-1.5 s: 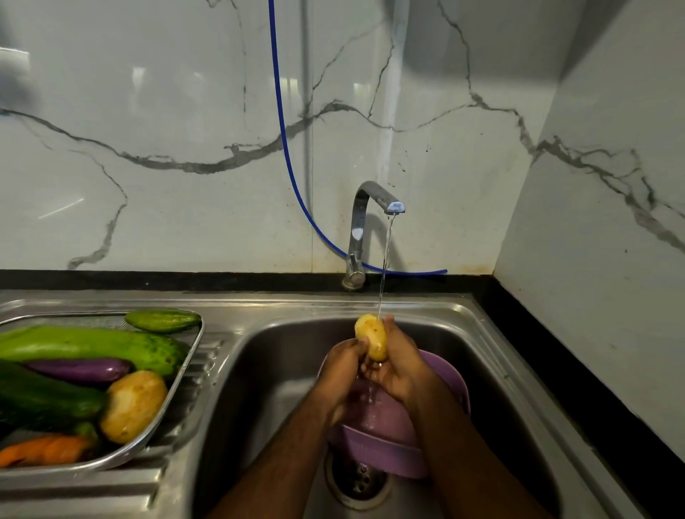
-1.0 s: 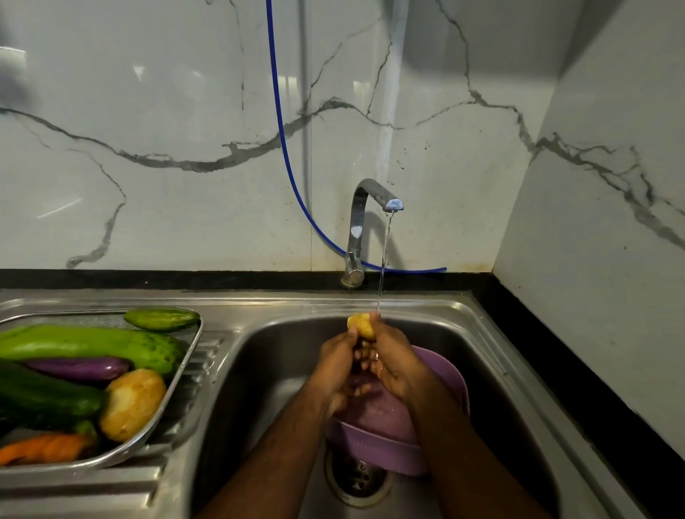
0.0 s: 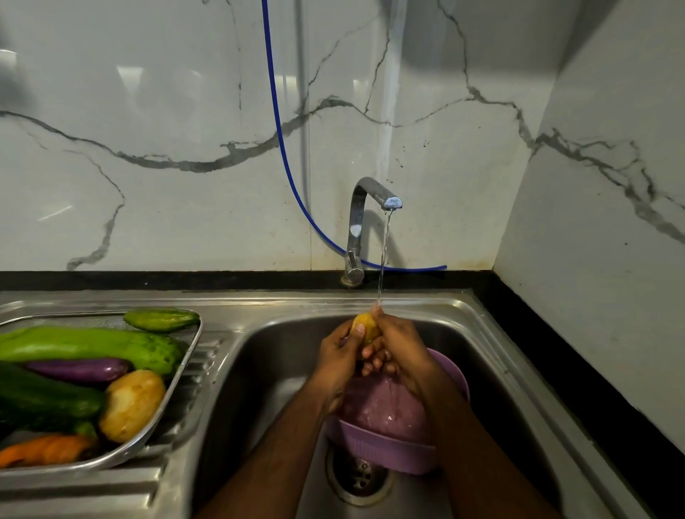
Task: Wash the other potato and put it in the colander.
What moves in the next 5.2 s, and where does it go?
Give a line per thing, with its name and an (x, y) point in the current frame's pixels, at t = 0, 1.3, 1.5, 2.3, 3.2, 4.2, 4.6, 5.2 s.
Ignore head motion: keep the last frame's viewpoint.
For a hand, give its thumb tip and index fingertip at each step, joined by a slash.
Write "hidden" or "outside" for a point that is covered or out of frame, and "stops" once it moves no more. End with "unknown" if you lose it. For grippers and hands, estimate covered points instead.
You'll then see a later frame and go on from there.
oblong yellow potato: (366, 326) (353, 324) (374, 337) (368, 330) (365, 325) (364, 330) (370, 324) (384, 324)
left hand: (365, 323)/(374, 325) (350, 319)/(366, 318) (364, 326)/(386, 339) (360, 327)/(370, 332) (364, 316)/(365, 310) (367, 338)/(366, 299) (373, 328)/(361, 299) (383, 334)/(384, 322)
right hand: (377, 306)/(362, 327) (361, 313)/(353, 304) (380, 306)/(369, 307) (380, 310)/(368, 304) (379, 310)/(356, 345) (373, 309)/(359, 314) (376, 309)/(363, 312) (389, 313)/(376, 304)

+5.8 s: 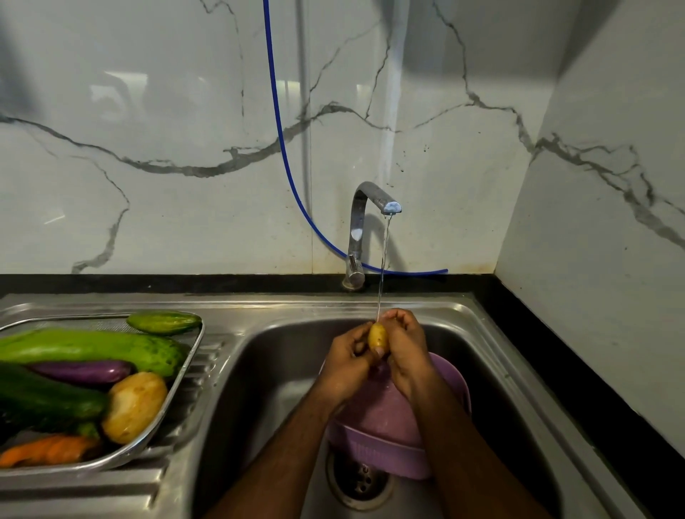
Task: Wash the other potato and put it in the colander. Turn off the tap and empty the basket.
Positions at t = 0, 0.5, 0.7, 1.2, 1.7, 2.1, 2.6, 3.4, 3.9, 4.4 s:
oblong yellow potato: (378, 339) (366, 332) (364, 333) (367, 332) (344, 337) (310, 329) (129, 323) (89, 344) stops
left hand: (383, 349)/(385, 325) (350, 331)/(361, 325) (357, 332)/(360, 339) (370, 335)/(363, 336) (339, 331)/(334, 317) (288, 305)/(270, 296) (56, 358)/(36, 369) (70, 324)/(65, 331) (322, 314)/(324, 315) (348, 267)/(346, 265)
right hand: (383, 321)/(380, 315) (381, 331)/(378, 311) (376, 320)/(377, 302) (375, 324)/(375, 308) (340, 353)/(345, 322) (299, 342)/(311, 315) (109, 354)/(142, 305) (125, 334)/(126, 317) (390, 331)/(393, 346) (399, 335)/(398, 343)

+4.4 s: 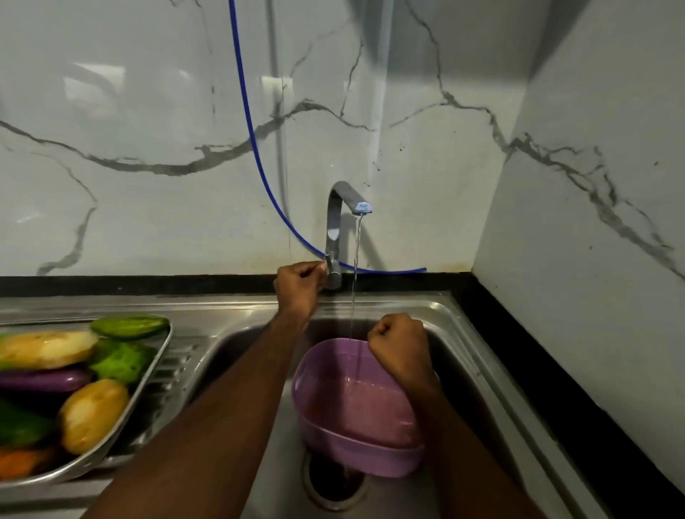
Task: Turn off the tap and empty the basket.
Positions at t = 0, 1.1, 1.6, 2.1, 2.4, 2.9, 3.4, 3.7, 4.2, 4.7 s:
pink plastic basket: (359, 408) (374, 422) (366, 426) (368, 377) (374, 352) (371, 348) (376, 334) (428, 327) (608, 405) (648, 422)
left hand: (325, 267)/(323, 265) (306, 384)/(302, 388) (311, 375)/(302, 379) (288, 346)/(297, 337) (302, 339)/(309, 321) (285, 319)/(301, 321) (313, 345)/(313, 327) (369, 365)/(346, 314) (452, 387)/(452, 330) (497, 390)/(488, 359)
right hand: (376, 335)/(374, 343) (427, 379)/(432, 371) (441, 393)/(436, 403) (449, 377)/(450, 352) (448, 380)/(440, 331) (440, 327)/(441, 336) (428, 375)/(461, 308) (458, 387)/(492, 331) (576, 468)/(623, 475) (648, 456)/(651, 463)

